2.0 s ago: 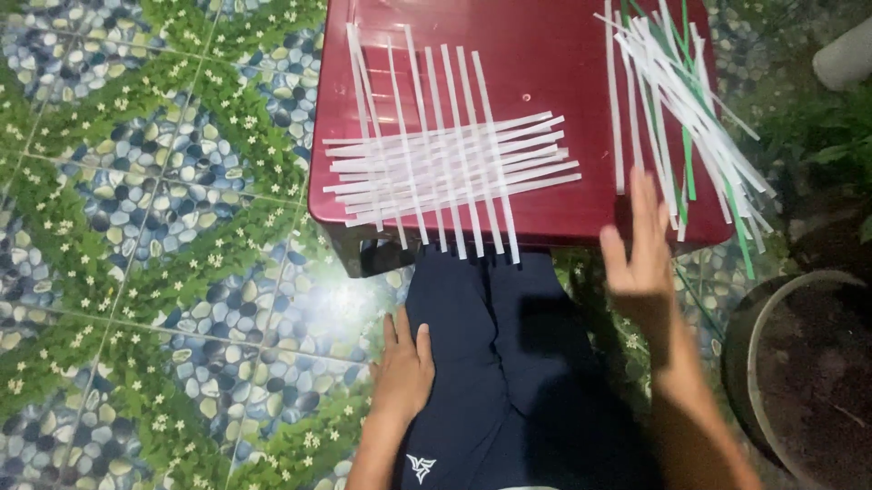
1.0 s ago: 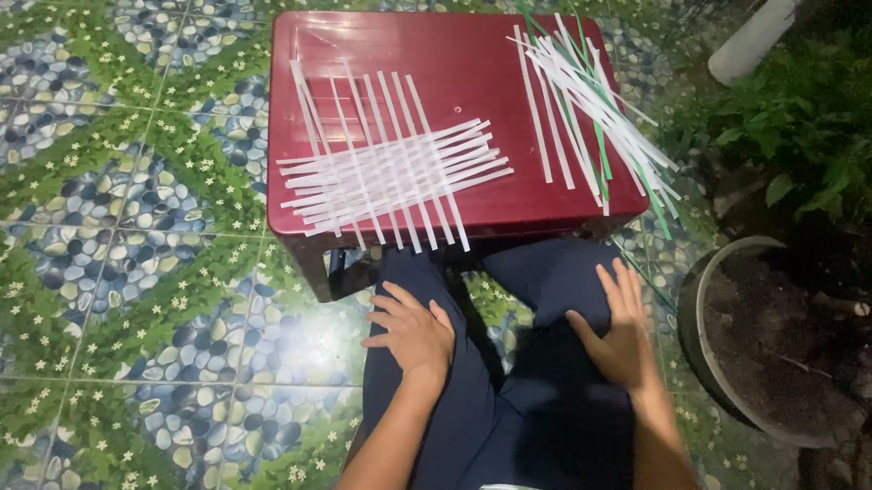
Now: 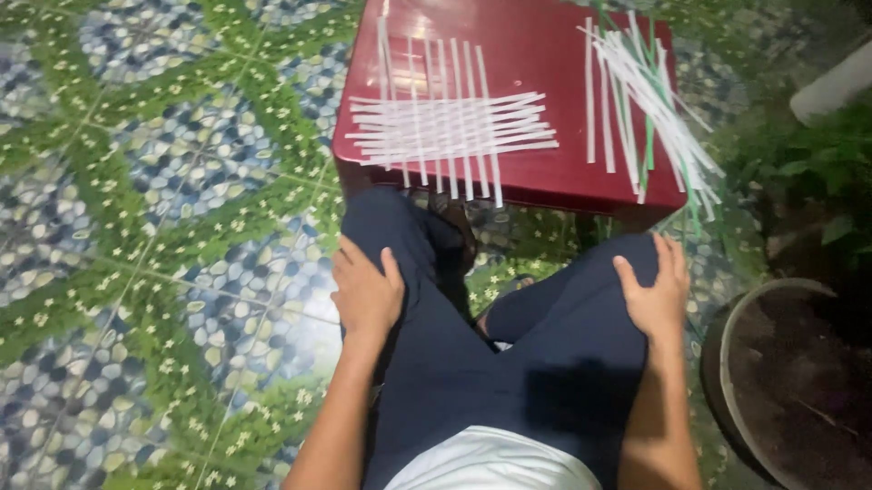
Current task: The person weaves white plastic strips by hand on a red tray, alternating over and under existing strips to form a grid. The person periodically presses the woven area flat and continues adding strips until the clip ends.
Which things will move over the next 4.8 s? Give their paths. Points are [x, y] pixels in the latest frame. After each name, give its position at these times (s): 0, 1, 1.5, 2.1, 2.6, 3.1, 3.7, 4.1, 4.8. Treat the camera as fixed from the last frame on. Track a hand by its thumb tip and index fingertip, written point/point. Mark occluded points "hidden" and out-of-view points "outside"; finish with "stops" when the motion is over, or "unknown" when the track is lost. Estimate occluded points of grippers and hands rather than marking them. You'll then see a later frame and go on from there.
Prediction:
woven white strip mat: [441, 129] [441, 129] [441, 129] [449, 130] [436, 144] [445, 124] [453, 95] [436, 105] [440, 107]
left hand: [384, 252]/[342, 240] [375, 237]/[319, 232] [363, 220]/[320, 201] [393, 122]/[386, 90] [391, 143]/[384, 110] [418, 165]/[385, 150] [485, 218]/[480, 251] [431, 203]/[453, 229] [442, 250]/[473, 270]
right hand: [616, 257]/[655, 236] [600, 245]/[631, 219] [411, 177]/[417, 103] [391, 175]/[377, 96] [414, 156]/[429, 98] [469, 139]/[457, 112] [422, 110]/[426, 92] [442, 137]/[410, 114] [577, 130]/[568, 100]

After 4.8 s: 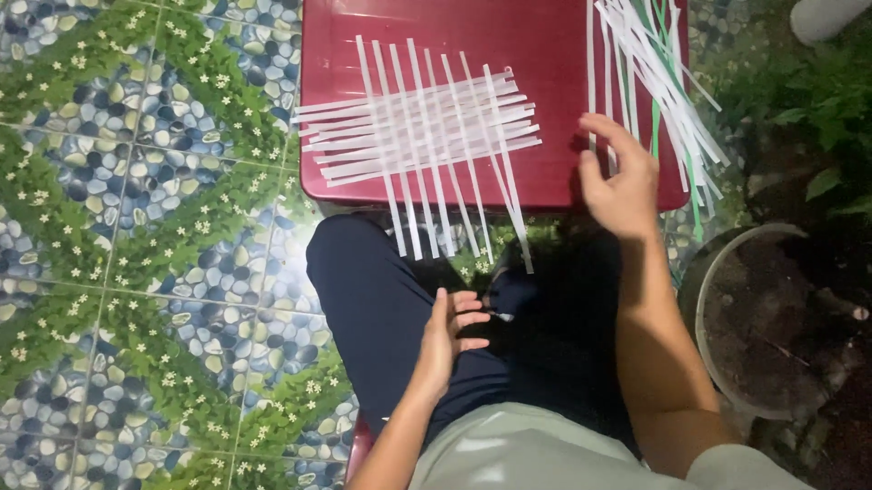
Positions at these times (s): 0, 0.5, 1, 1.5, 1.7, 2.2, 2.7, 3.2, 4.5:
woven white strip mat: [420, 128] [420, 128] [420, 128] [423, 124] [423, 124] [424, 124] [424, 122] [424, 124] [444, 176]
left hand: [441, 291]/[474, 298] [504, 282]/[508, 302] [474, 192]/[465, 168] [487, 113]/[474, 63] [492, 118]/[471, 69] [498, 129]/[473, 76] [486, 123]/[472, 76] [479, 120]/[472, 78] [533, 291]/[535, 309]
right hand: [585, 154]/[577, 123] [576, 188]/[569, 168] [535, 223]/[535, 218] [525, 228]/[514, 225] [527, 226]/[514, 224] [526, 210]/[513, 216] [510, 215]/[511, 228] [499, 221]/[512, 241] [567, 250]/[562, 239]

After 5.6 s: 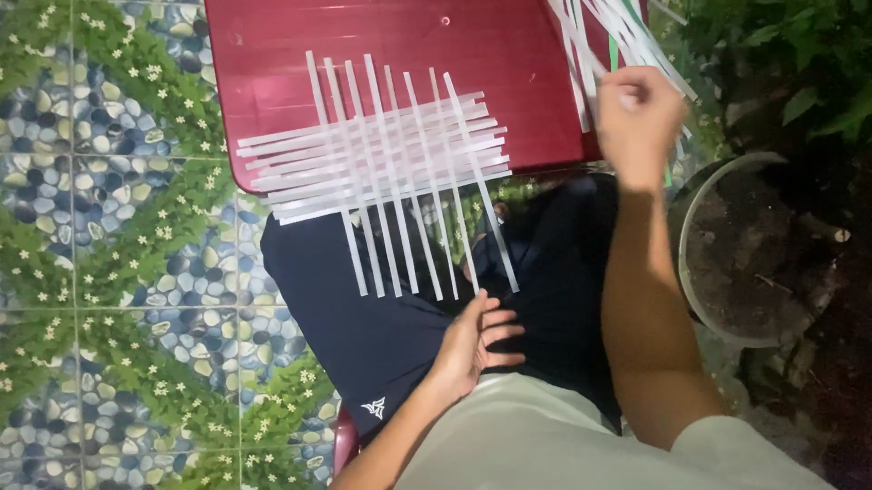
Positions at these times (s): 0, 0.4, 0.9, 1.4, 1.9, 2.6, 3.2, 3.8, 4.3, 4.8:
single white plastic strip: [580, 49] [678, 108] [620, 205] [653, 250] [595, 232] [587, 227] [586, 218] [588, 196] [611, 191] [575, 203]
left hand: [485, 292]/[500, 301] [479, 285]/[481, 293] [479, 282]/[461, 283] [508, 324]/[486, 344] [480, 294]/[489, 313] [467, 278]/[456, 289] [478, 276]/[474, 282] [491, 284]/[482, 297] [485, 283]/[475, 293] [476, 280]/[473, 286]
right hand: [622, 91]/[604, 85] [844, 145]/[843, 129] [617, 202]/[593, 185] [560, 221]/[549, 211] [530, 218]/[520, 206] [512, 223]/[504, 219] [518, 217]/[512, 214] [521, 204]/[513, 195] [546, 196]/[539, 188] [509, 212]/[501, 211]

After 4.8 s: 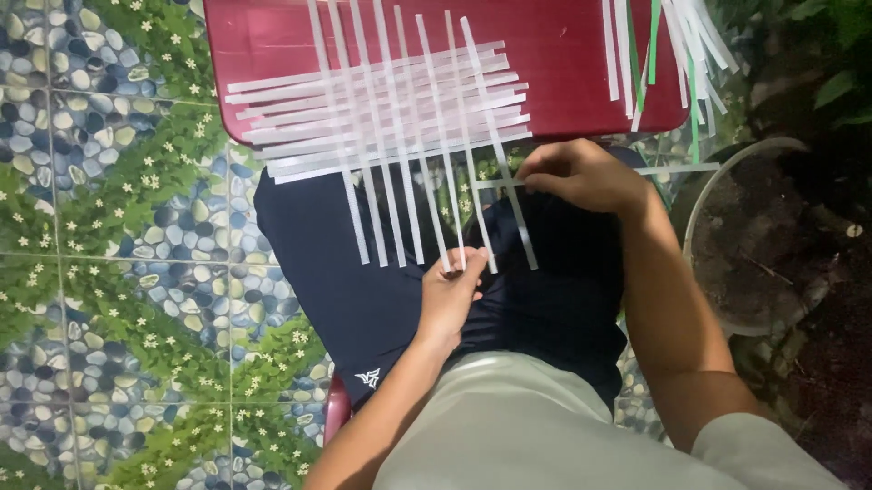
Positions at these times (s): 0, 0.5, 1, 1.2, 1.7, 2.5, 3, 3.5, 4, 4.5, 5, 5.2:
single white plastic strip: [597, 174] [594, 171] [599, 169] [586, 173] [564, 186] [545, 188] [537, 192] [535, 189] [532, 185] [538, 180] [549, 169] [546, 171]
left hand: [482, 251]/[478, 257] [476, 240]/[476, 251] [498, 248]/[487, 260] [495, 251]/[484, 263] [477, 247]/[465, 270] [435, 238]/[460, 261] [428, 236]/[466, 258] [418, 240]/[457, 249] [417, 236]/[463, 238] [428, 240]/[454, 244] [428, 237]/[442, 247] [419, 238]/[436, 248]
right hand: [523, 180]/[514, 178] [519, 180]/[509, 174] [526, 180]/[517, 172] [518, 182]/[509, 172] [508, 194]/[511, 168] [520, 200]/[517, 172] [523, 198]/[520, 182] [520, 196]/[517, 177] [517, 196]/[514, 178] [523, 180]/[516, 171] [534, 171]/[526, 172] [530, 173]/[522, 173]

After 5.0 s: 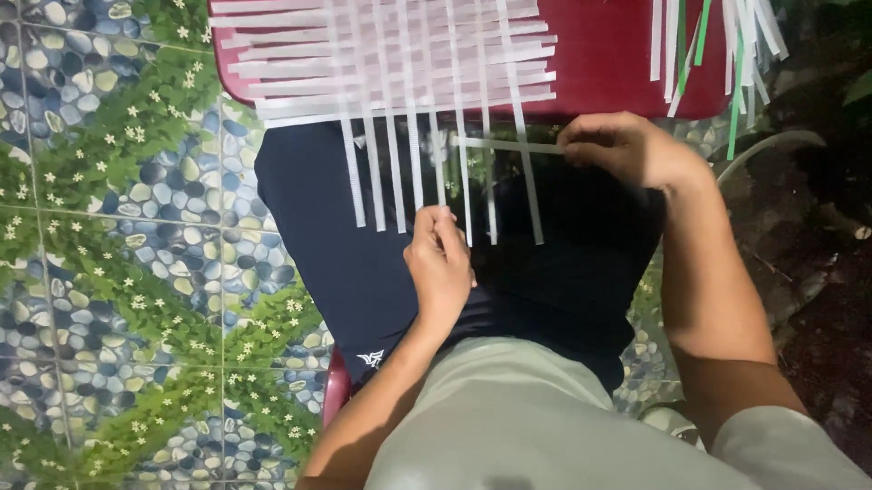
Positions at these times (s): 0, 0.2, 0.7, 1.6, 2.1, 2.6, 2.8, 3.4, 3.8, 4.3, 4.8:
woven white strip mat: [398, 57] [394, 60] [382, 74] [432, 64] stops
single white plastic strip: [576, 151] [572, 153] [552, 160] [565, 178] [563, 174] [565, 177] [563, 176] [569, 175] [569, 175] [590, 173] [559, 172]
left hand: [442, 216]/[456, 227] [431, 217]/[449, 228] [429, 219]/[447, 223] [448, 220]/[463, 227] [395, 210]/[446, 224] [399, 202]/[444, 208] [405, 208]/[424, 216] [407, 202]/[448, 229] [406, 202]/[447, 229] [386, 209]/[448, 224] [388, 216]/[451, 225]
right hand: [560, 152]/[551, 152] [554, 153]/[546, 153] [530, 159]/[521, 157] [552, 178]/[544, 174] [555, 177]/[544, 173] [558, 180]/[548, 177] [555, 179]/[546, 176] [568, 187]/[555, 173] [580, 189]/[569, 162] [591, 181]/[573, 173] [560, 185]/[554, 162]

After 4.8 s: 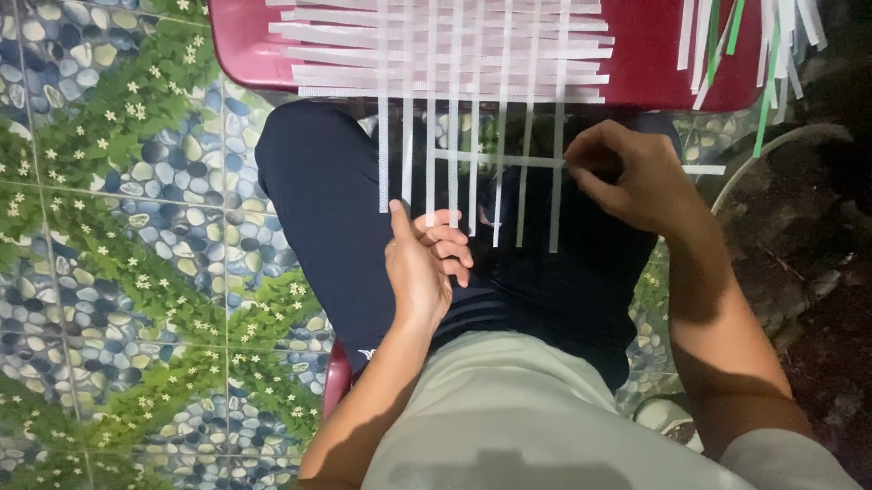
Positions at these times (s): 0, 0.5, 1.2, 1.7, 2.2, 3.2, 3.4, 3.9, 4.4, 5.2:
single white plastic strip: [575, 165] [566, 153] [562, 145] [561, 148] [540, 142] [544, 135] stops
left hand: [392, 206]/[457, 218] [400, 211]/[442, 209] [350, 195]/[404, 203] [390, 183]/[410, 197] [392, 183]/[408, 197] [332, 177]/[377, 187] [327, 178]/[381, 188] [338, 161]/[415, 186] [342, 170]/[406, 178] [344, 159]/[403, 170]
right hand: [575, 178]/[569, 153] [568, 172]/[566, 141] [578, 160]/[575, 141] [567, 163]/[569, 140] [554, 156]/[555, 134] [561, 149]/[564, 131] stops

